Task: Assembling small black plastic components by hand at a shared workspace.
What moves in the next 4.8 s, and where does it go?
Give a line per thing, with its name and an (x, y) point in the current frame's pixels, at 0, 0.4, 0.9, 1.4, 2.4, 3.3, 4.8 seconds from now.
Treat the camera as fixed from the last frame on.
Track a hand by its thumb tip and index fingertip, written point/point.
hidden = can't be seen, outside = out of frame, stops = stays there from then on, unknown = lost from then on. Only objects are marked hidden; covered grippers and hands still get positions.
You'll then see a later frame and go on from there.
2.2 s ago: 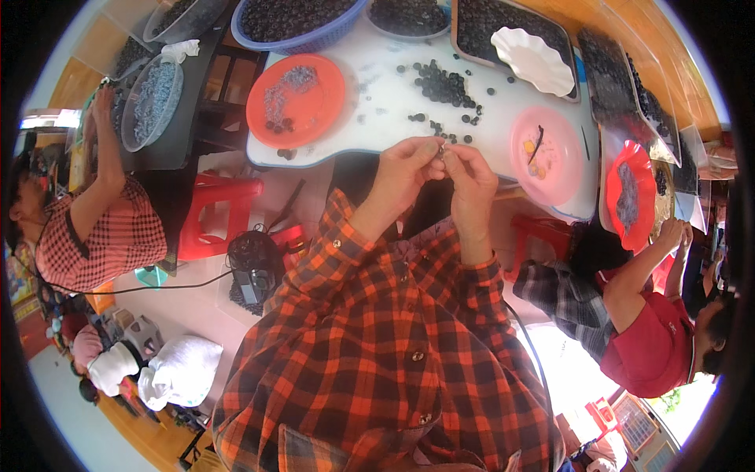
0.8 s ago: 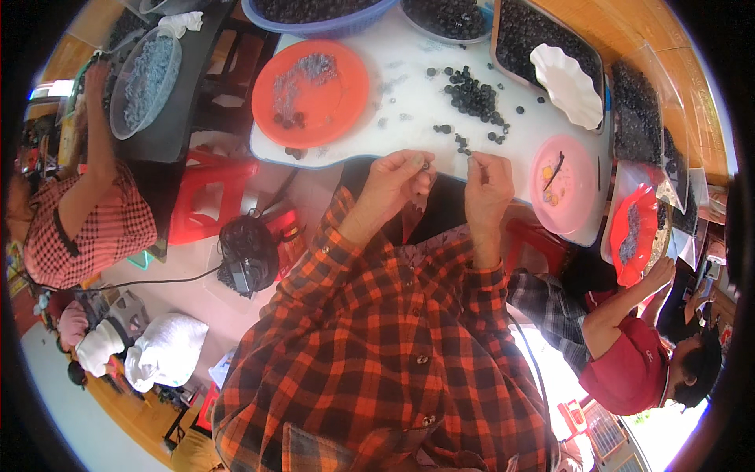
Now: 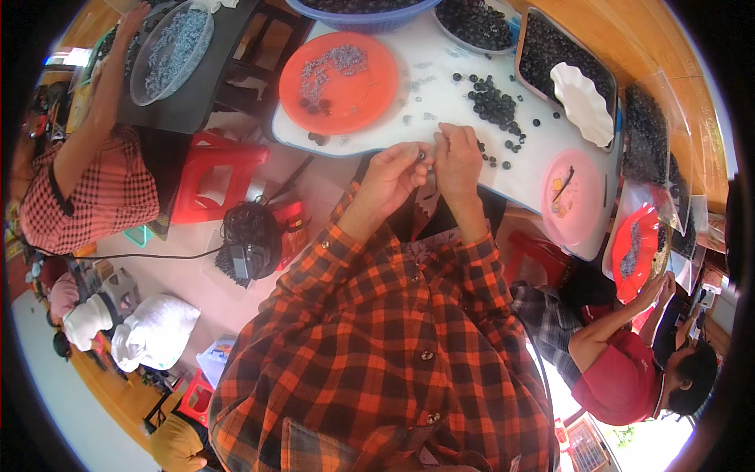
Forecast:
black round plastic cap: (421, 155) (423, 160) (426, 164) (429, 167) (446, 171) stops
small black plastic insert: hidden (480, 149) (479, 154) (471, 157) (454, 160) hidden hidden
left hand: (411, 148)/(426, 147) (413, 153)/(427, 151) (416, 157)/(430, 156) (420, 159)/(432, 158) (437, 164)/(451, 162) (442, 169)/(450, 170) (435, 164)/(450, 161)
right hand: (442, 136)/(443, 127) (450, 157)/(451, 151) (487, 162)/(488, 157) (476, 164)/(479, 157) (458, 166)/(459, 153) (461, 172)/(466, 148) (458, 174)/(474, 157)

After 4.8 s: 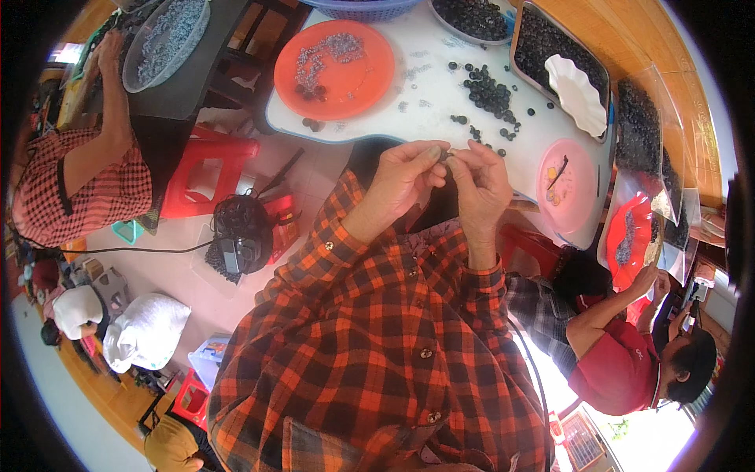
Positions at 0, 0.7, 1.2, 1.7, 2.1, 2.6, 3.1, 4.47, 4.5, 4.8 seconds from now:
left hand: (432, 149)/(446, 147) (434, 148)/(447, 146) (437, 152)/(447, 148) (432, 154)/(440, 146) (431, 154)/(441, 146) (428, 157)/(438, 154) (422, 151)/(436, 149) (440, 166)/(445, 147) stops
right hand: (454, 159)/(471, 142) (457, 158)/(474, 143) (455, 159)/(469, 145) (446, 164)/(463, 142) (443, 163)/(461, 140) (439, 165)/(449, 141) (442, 166)/(458, 139) (452, 163)/(452, 156) stops

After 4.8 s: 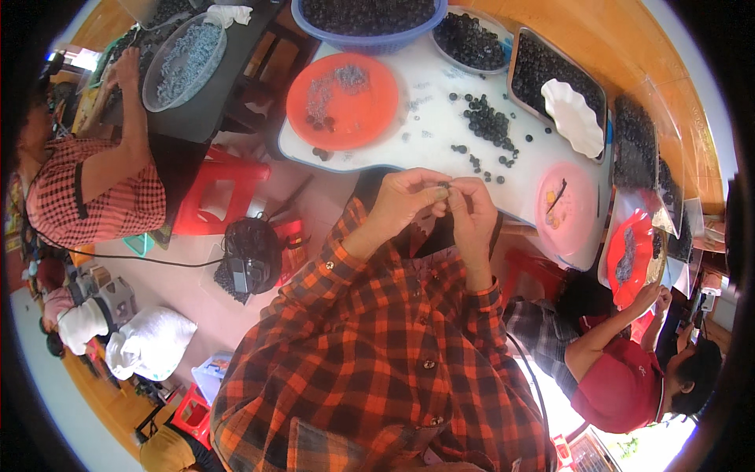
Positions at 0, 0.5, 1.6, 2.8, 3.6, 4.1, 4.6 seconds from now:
black round plastic cap: (462, 149) (462, 149) (462, 149) (459, 153) (447, 182) (445, 186) (444, 189)
left hand: (442, 190)/(448, 178) (417, 49)/(415, 43) (457, 154)/(455, 145) (459, 159)/(461, 149) (443, 179)/(439, 182) (440, 187)/(437, 186) (441, 189)/(438, 188)
right hand: (454, 190)/(452, 188) (458, 182)/(461, 182) (456, 182)/(459, 183) (460, 183)/(465, 178) (448, 190)/(452, 182) stops

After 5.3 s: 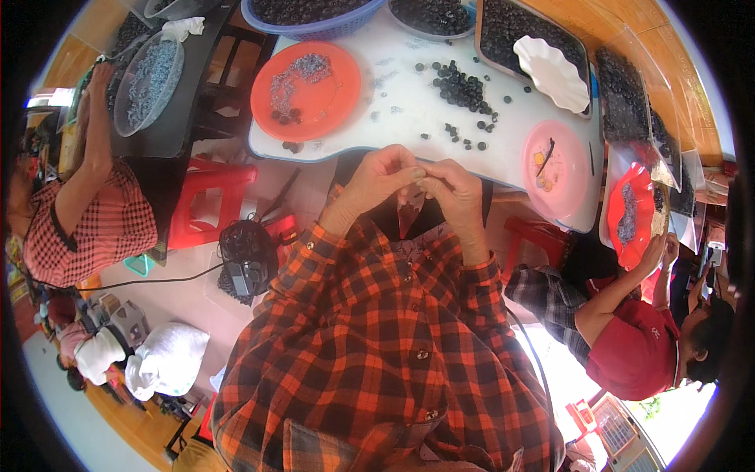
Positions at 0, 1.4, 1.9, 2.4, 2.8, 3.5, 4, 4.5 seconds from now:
black round plastic cap: (421, 172) (447, 159) (436, 161) (415, 167) (391, 154) stops
left hand: (418, 171)/(414, 172) (426, 160)/(428, 151) (420, 155)/(418, 149) (411, 162)/(419, 163) (384, 152)/(393, 146) (378, 153)/(386, 144) (379, 149)/(388, 138) (382, 151)/(392, 142)
right hand: (423, 178)/(423, 166) (444, 164)/(449, 152) (437, 167)/(443, 158) (420, 173)/(422, 162) (414, 149)/(414, 143) (406, 112)/(407, 106) (410, 141)/(410, 138) (405, 153)/(405, 151)

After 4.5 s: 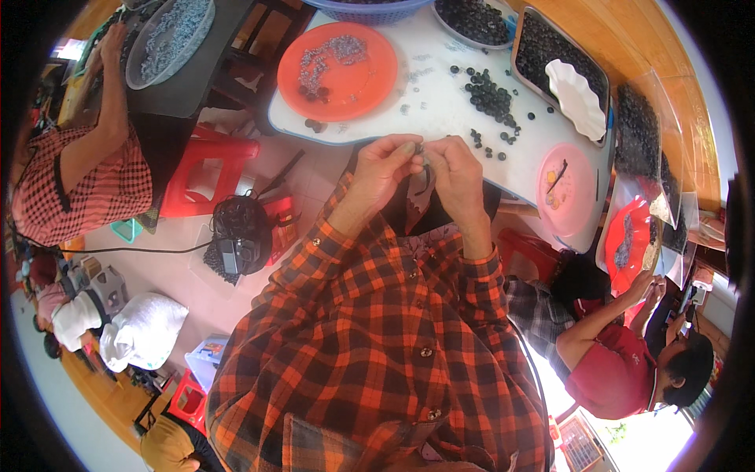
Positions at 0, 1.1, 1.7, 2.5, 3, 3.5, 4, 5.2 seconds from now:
black round plastic cap: (419, 149) (421, 154) (418, 153) (424, 155) (432, 155) (431, 156) (434, 155) (441, 155)
small black plastic insert: (450, 137) (450, 137) (450, 137) (449, 143) (435, 153) hidden hidden hidden
left hand: (407, 145)/(417, 138) (411, 150)/(426, 143) (408, 149)/(420, 144) (413, 151)/(425, 147) (423, 155)/(432, 145) (425, 153)/(432, 152) (425, 152)/(435, 151) (427, 154)/(440, 147)
right hand: (431, 151)/(432, 148) (454, 150)/(452, 151) (464, 155)/(465, 152) (454, 148)/(458, 145) (439, 158)/(443, 154) (440, 157)/(442, 153) (442, 157)/(443, 152) (451, 159)/(450, 153)

